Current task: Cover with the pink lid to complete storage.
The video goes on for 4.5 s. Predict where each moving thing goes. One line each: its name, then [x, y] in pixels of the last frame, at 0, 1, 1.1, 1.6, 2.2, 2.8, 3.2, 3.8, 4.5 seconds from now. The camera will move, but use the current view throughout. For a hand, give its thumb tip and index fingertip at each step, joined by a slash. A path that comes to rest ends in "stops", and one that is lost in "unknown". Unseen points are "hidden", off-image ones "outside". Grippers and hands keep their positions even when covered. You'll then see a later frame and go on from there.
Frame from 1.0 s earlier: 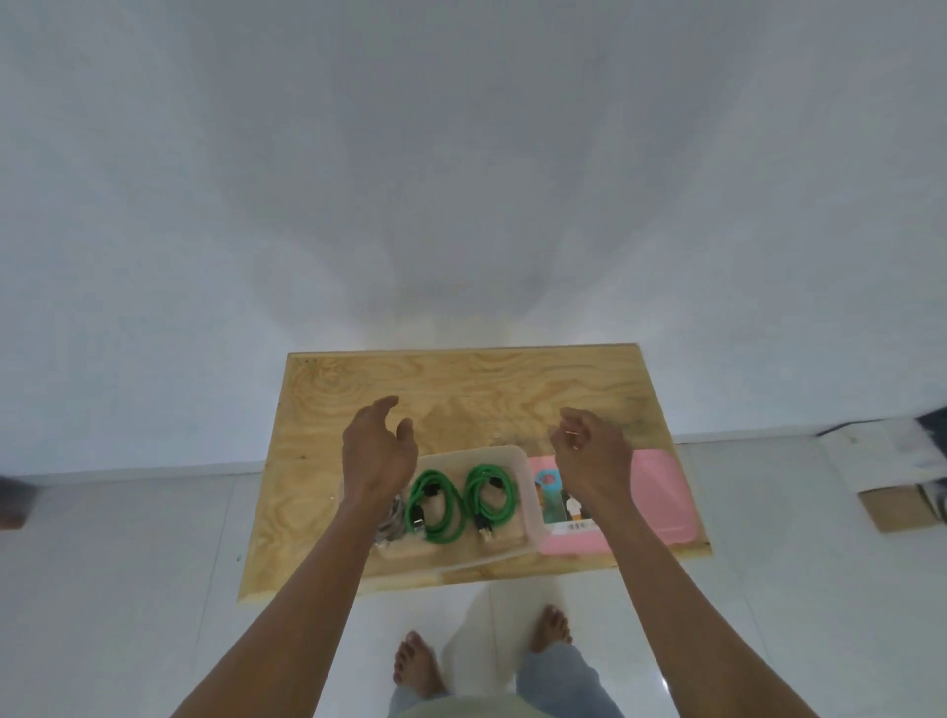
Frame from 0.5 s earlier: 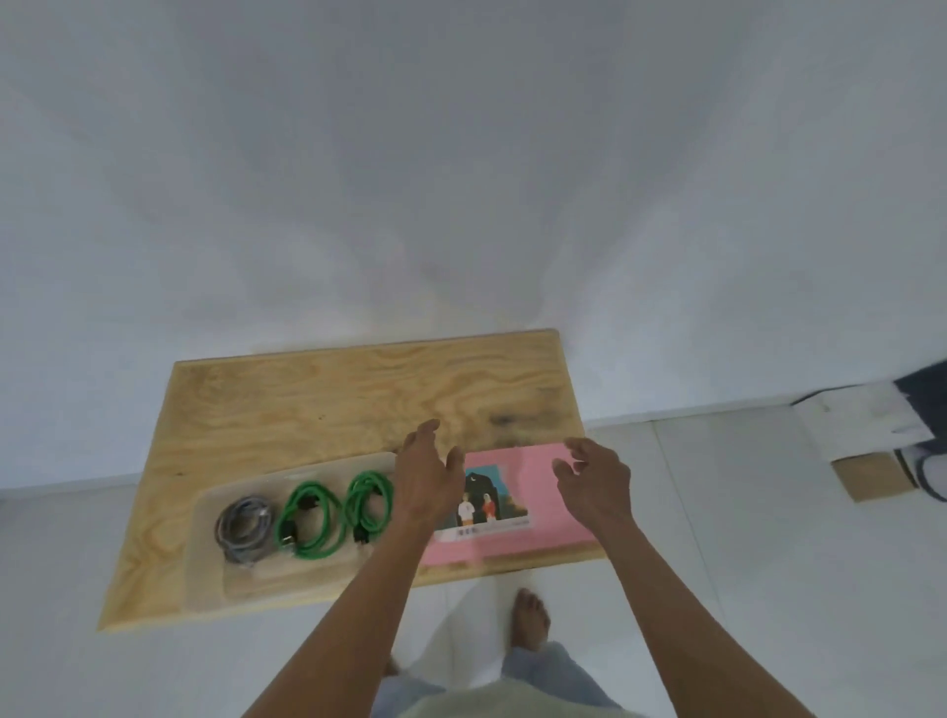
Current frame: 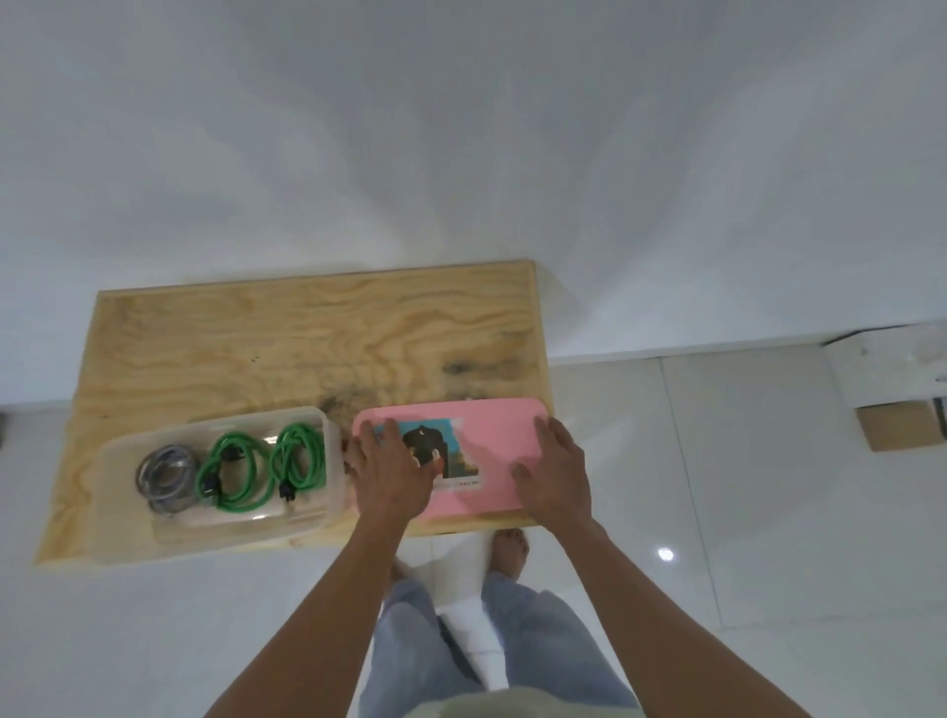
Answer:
pink lid with picture sticker: [453, 457] [305, 407] [230, 426] [179, 490] [194, 493] [199, 487] [194, 481] [186, 485] [203, 374]
clear plastic box of coiled cables: [219, 483] [219, 483] [219, 483] hidden hidden hidden hidden hidden [221, 389]
left hand: [439, 457]/[387, 419] [289, 410]/[200, 367] [205, 434]/[115, 393] [163, 513]/[99, 469] [172, 522]/[118, 462] [171, 512]/[109, 452] [177, 498]/[139, 425] [170, 507]/[132, 446] [180, 405]/[153, 353]
right hand: [519, 460]/[541, 415] [388, 403]/[455, 359] [311, 420]/[378, 372] [255, 481]/[313, 427] [265, 492]/[317, 445] [269, 498]/[320, 448] [240, 474]/[281, 419] [237, 488]/[285, 433] [257, 388]/[303, 346]

